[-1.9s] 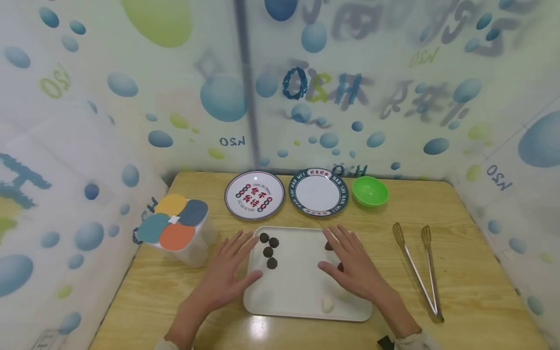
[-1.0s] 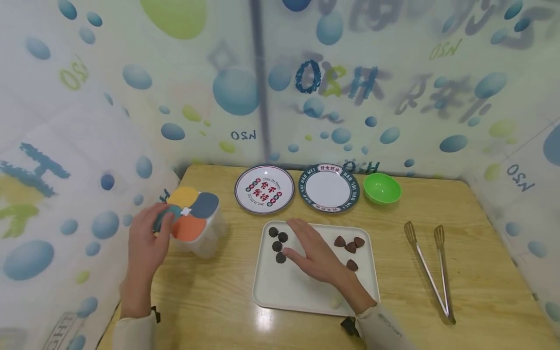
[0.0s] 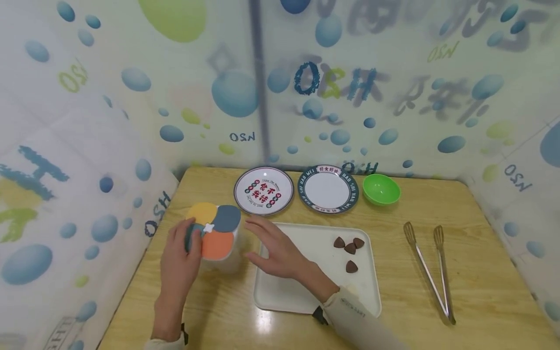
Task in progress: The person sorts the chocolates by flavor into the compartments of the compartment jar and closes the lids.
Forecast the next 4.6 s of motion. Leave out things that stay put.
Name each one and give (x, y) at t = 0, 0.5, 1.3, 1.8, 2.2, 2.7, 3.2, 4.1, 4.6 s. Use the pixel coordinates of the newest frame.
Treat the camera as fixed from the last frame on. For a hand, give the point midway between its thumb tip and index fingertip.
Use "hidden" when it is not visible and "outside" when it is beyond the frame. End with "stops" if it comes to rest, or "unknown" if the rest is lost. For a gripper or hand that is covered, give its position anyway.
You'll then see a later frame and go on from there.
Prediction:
metal tongs: (434, 270) (434, 270) (434, 270) (434, 270) (434, 270) (434, 270) (432, 264) (417, 262) (395, 305)
left hand: (191, 226) (191, 225) (191, 229) (203, 239) (196, 227) stops
right hand: (239, 241) (218, 242) (220, 235) (224, 232) (248, 227) (373, 229) (434, 270) (422, 278) (403, 318)

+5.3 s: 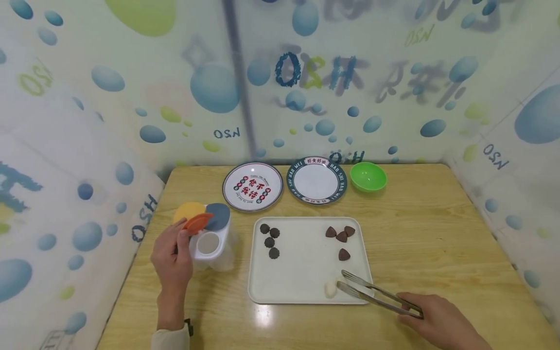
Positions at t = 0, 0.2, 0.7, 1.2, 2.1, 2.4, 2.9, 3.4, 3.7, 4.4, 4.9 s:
metal tongs: (380, 295) (379, 292) (350, 264) (299, 242) (285, 258) (281, 259) (284, 250) (250, 244) (246, 245) (289, 247) (328, 263)
white chocolate: (345, 281) (344, 278) (317, 248) (259, 252) (259, 252) (256, 256) (255, 242) (216, 235) (208, 241) hidden hidden
right hand: (391, 311) (390, 307) (362, 277) (313, 256) (299, 266) (298, 271) (301, 263) (268, 255) (260, 253) (303, 260) (341, 276)

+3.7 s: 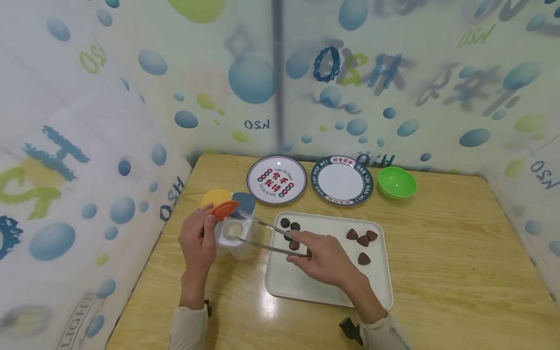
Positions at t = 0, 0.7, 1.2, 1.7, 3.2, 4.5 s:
metal tongs: (275, 239) (319, 247) (358, 266) (389, 292) (351, 251) (313, 234)
white chocolate: (348, 293) (348, 293) (348, 293) (348, 293) (313, 236) hidden
right hand: (283, 248) (325, 260) (362, 281) (391, 305) (354, 263) (312, 239)

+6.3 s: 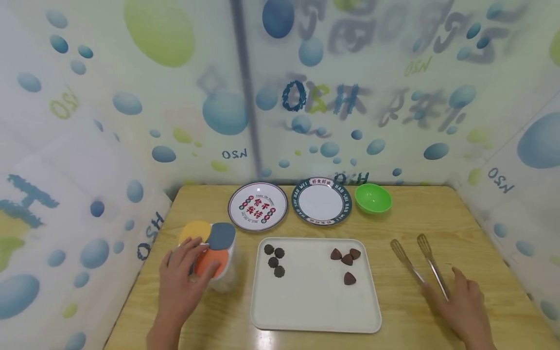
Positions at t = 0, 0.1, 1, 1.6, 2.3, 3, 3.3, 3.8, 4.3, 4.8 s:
compartment jar with colored lids: (211, 253) (212, 253) (210, 252) (211, 250) (212, 238) (214, 241) (215, 237) (216, 239) stops
metal tongs: (423, 267) (421, 281) stops
left hand: (208, 256) (210, 256) (206, 255) (202, 253) (208, 250) (182, 226) (183, 233) (201, 238) (207, 243) (196, 230)
right hand: (436, 275) (437, 267) (219, 238) (222, 235) (224, 212) (232, 231) (233, 217) (226, 232) (222, 234) (221, 231)

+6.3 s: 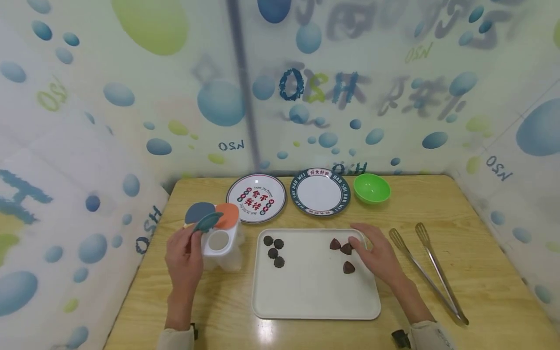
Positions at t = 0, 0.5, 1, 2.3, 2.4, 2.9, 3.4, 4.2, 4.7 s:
metal tongs: (431, 272) (431, 272) (423, 255) (378, 279) (377, 278) (365, 265) (356, 265) (356, 263) (337, 248)
brown triangular chocolate: (348, 267) (348, 267) (348, 267) (348, 266) (348, 266) (334, 257) (333, 256) (334, 255) (316, 238)
right hand: (346, 234) (425, 251) (428, 272) (388, 294) (387, 294) (375, 282) (371, 283) (367, 280) (349, 265)

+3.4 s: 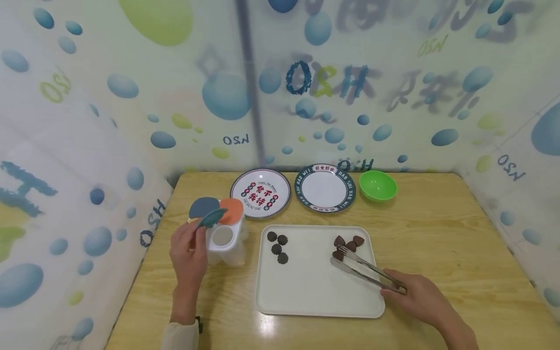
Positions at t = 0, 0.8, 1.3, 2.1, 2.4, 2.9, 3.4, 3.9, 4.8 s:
metal tongs: (368, 270) (367, 268) (349, 252) (259, 237) (252, 238) (277, 241) (327, 246) (351, 251) (355, 250)
brown triangular chocolate: (338, 255) (339, 253) (321, 236) (233, 225) (222, 239) hidden hidden hidden hidden
right hand: (376, 282) (372, 279) (354, 264) (273, 250) (265, 249) (290, 252) (336, 256) (363, 262) (368, 265)

